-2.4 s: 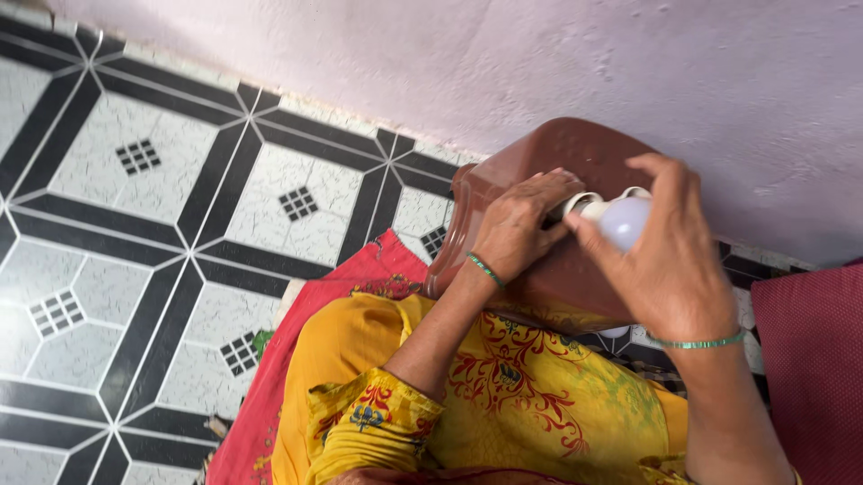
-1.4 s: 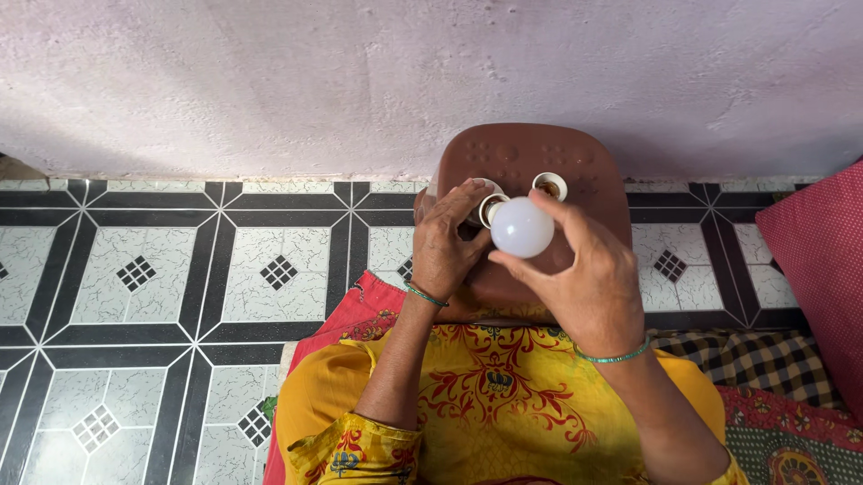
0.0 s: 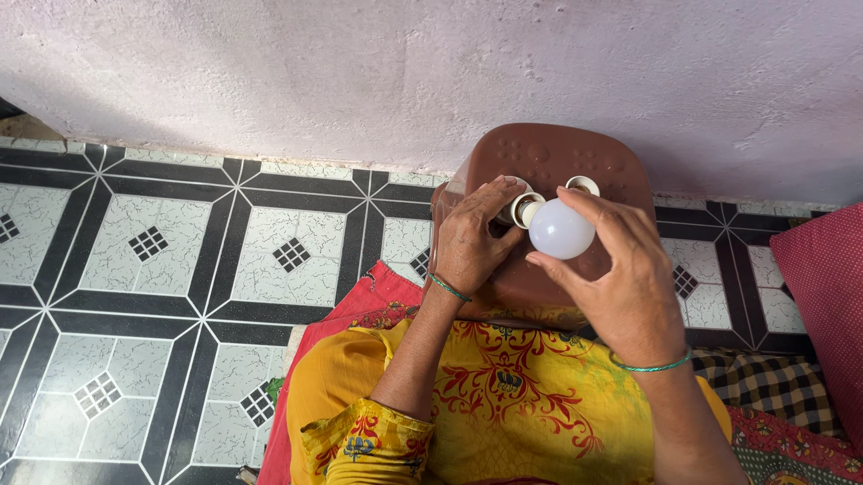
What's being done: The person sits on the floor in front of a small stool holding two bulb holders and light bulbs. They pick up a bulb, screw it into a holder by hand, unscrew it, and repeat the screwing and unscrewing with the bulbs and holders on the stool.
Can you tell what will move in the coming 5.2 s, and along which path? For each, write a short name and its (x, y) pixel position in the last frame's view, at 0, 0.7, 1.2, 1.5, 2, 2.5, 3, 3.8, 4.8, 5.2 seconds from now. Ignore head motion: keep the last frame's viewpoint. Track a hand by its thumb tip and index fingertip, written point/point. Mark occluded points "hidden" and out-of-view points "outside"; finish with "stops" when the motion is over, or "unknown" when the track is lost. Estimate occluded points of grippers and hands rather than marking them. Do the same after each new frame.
small bulb with cream neck: (558, 226) (554, 235) (565, 234) (581, 235) (706, 234) (686, 288) (641, 282) (651, 276) stops
large white bulb: (617, 313) (617, 313) (617, 313) (617, 313) (617, 313) (617, 313) (617, 313) (589, 316) (766, 296) (617, 251)
white bulb holder with wide base: (523, 207) (523, 203) (521, 205) (520, 208) (517, 218) (512, 237) (494, 244) (495, 238) (515, 231) (539, 232)
left hand: (522, 229)/(521, 183) (521, 225)/(523, 181) (521, 228)/(520, 184) (518, 228)/(519, 186) (512, 238)/(514, 197) (510, 253)/(518, 216) (491, 264)/(501, 222) (492, 258)/(502, 220) (512, 249)/(522, 211) (532, 253)/(540, 210)
right hand: (530, 266)/(564, 192) (554, 265)/(540, 202) (569, 268)/(531, 215) (575, 272)/(543, 227) (657, 282)/(677, 226) (639, 301)/(669, 271) (599, 304)/(620, 276) (568, 327)/(571, 275) (663, 341)/(696, 280) (596, 297)/(594, 233)

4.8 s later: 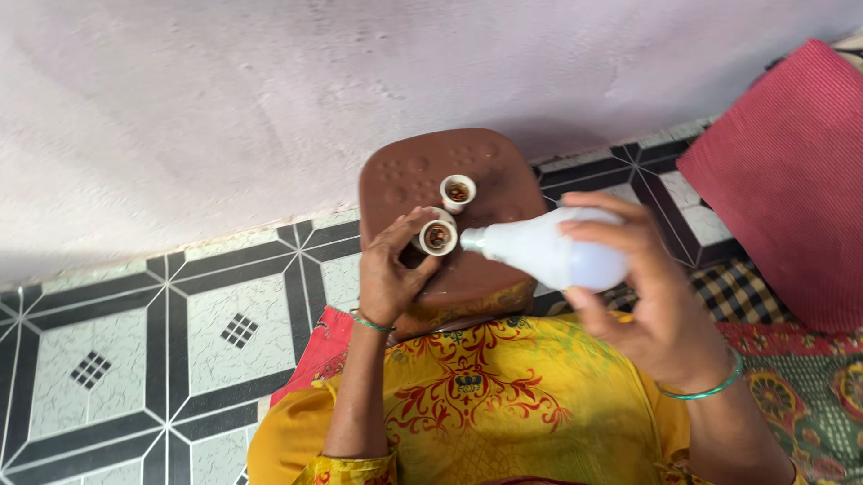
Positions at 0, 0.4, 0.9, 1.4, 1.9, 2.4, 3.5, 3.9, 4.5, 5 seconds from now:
large white bulb: (556, 248) (474, 237) (482, 230) (477, 251) (483, 254) (484, 240) (517, 252) (653, 247) (554, 264) (555, 278)
white bulb holder with wide base: (437, 234) (459, 227) (467, 227) (463, 230) (463, 229) (455, 229) (449, 232) (433, 240) (412, 251) (413, 256)
left hand: (440, 252)/(435, 215) (460, 249)/(451, 208) (472, 247)/(463, 205) (473, 249)/(460, 209) (466, 250)/(455, 209) (462, 251)/(450, 208) (453, 252)/(443, 215) (437, 258)/(431, 220) (422, 269)/(410, 231) (419, 275)/(411, 233)
right hand: (569, 296)/(573, 232) (511, 273)/(487, 218) (540, 260)/(483, 238) (511, 299)/(462, 256) (478, 299)/(475, 218) (477, 305)/(505, 179) (541, 302)/(533, 216) (663, 238)/(667, 234) (529, 264)/(558, 250) (554, 249)/(586, 223)

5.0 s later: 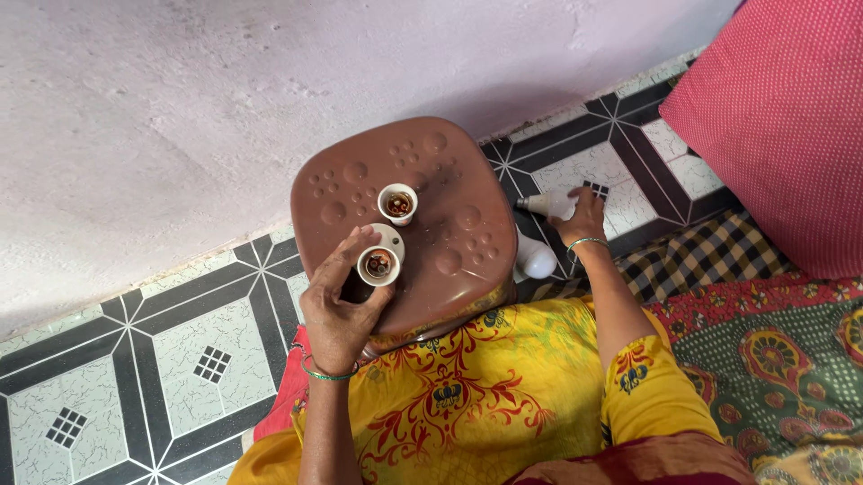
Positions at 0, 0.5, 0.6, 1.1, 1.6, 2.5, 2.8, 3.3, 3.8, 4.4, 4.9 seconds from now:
small bulb with cream neck: (550, 205) (571, 198) (584, 173) (356, 317) (330, 307) (380, 286) (335, 339) (361, 285) (371, 301) (363, 313) (363, 301)
white bulb holder with wide base: (379, 261) (400, 250) (406, 245) (425, 225) (427, 226) (427, 218) (428, 220) (431, 224) (433, 222) (434, 221) (425, 225)
left hand: (389, 280)/(373, 238) (409, 269)/(392, 229) (413, 264)/(397, 225) (435, 245)/(414, 204) (447, 234)/(419, 201) (443, 238)/(415, 199) (438, 237)/(415, 199) (442, 243)/(417, 203) (442, 239)/(418, 203) (443, 242)/(417, 203) (437, 242)/(410, 208)
right hand: (539, 217)/(570, 185) (554, 193)/(588, 184) (579, 169)/(608, 152) (475, 276)/(442, 227) (458, 261)/(403, 216) (426, 257)/(460, 182) (442, 281)/(433, 203) (418, 238)/(478, 199) (445, 277)/(485, 224) (450, 281)/(442, 195) (423, 257)/(465, 210)

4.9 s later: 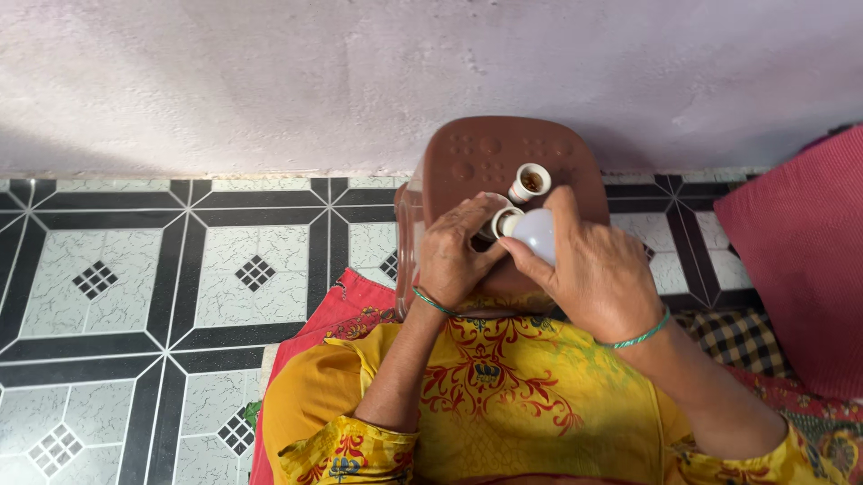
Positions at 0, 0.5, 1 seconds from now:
small bulb with cream neck: (534, 233) (526, 262) (676, 224)
left hand: (508, 240)/(499, 202) (502, 252)/(496, 214) (492, 255)/(492, 213)
right hand: (507, 243)/(559, 217) (506, 298)/(522, 229) (657, 252)/(709, 216)

